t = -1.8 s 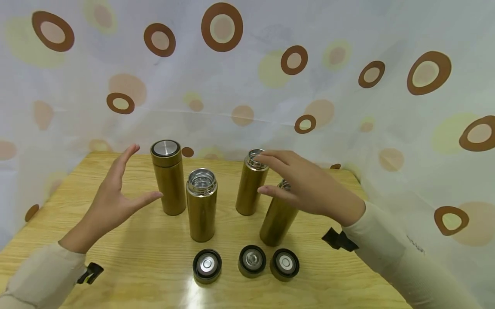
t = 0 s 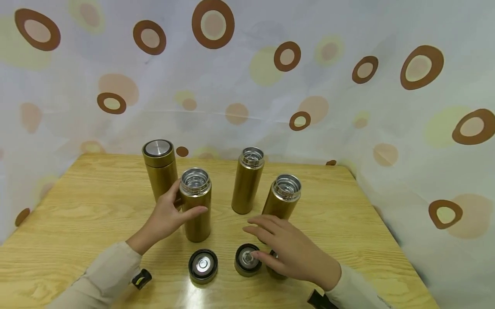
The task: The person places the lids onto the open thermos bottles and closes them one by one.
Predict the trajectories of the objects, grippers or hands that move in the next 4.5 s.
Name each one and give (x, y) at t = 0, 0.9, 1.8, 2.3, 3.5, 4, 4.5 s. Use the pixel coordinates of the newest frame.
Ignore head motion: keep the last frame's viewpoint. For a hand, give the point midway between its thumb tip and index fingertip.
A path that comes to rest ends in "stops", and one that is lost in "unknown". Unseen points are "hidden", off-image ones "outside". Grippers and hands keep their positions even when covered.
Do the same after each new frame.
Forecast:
gold thermos lid with black rim: (203, 266) (202, 267) (204, 268) (206, 266) (225, 219) (230, 209) (229, 206)
right hand: (252, 239) (210, 262) (211, 264) (210, 261) (230, 213) (237, 200) (237, 194)

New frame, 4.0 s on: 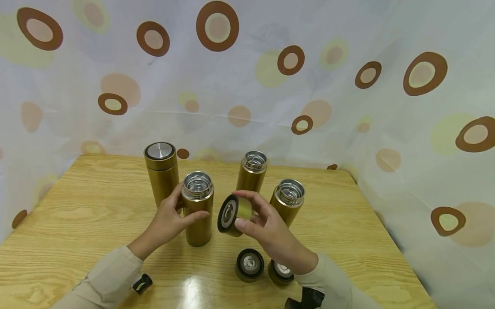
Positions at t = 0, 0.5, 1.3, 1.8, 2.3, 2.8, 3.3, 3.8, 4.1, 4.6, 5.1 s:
gold thermos lid with black rim: (234, 215) (234, 211) (214, 168) (200, 176) (196, 182) stops
right hand: (240, 204) (240, 198) (215, 161) (198, 173) (194, 183) (193, 185) (194, 184) (194, 182) stops

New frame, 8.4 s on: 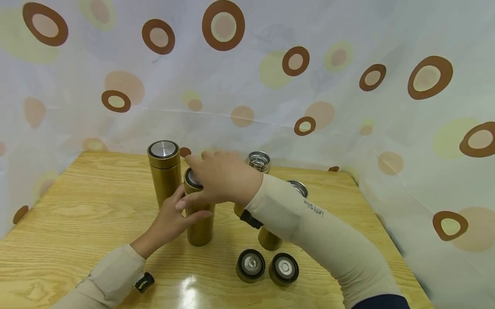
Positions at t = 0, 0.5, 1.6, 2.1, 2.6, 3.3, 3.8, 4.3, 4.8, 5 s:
right hand: (195, 184) (207, 186) (203, 183) (205, 183) (205, 184) (209, 179) (205, 182) (204, 184) (198, 182) (198, 181)

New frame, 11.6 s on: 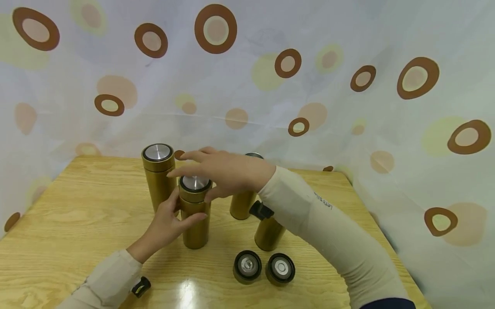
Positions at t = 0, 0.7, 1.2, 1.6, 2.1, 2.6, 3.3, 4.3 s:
left hand: (207, 198) (207, 196) (209, 198) (209, 198) (205, 195) (205, 195) (201, 192) (264, 182)
right hand: (196, 187) (200, 189) (196, 188) (198, 189) (197, 188) (195, 189) (277, 159) (326, 211)

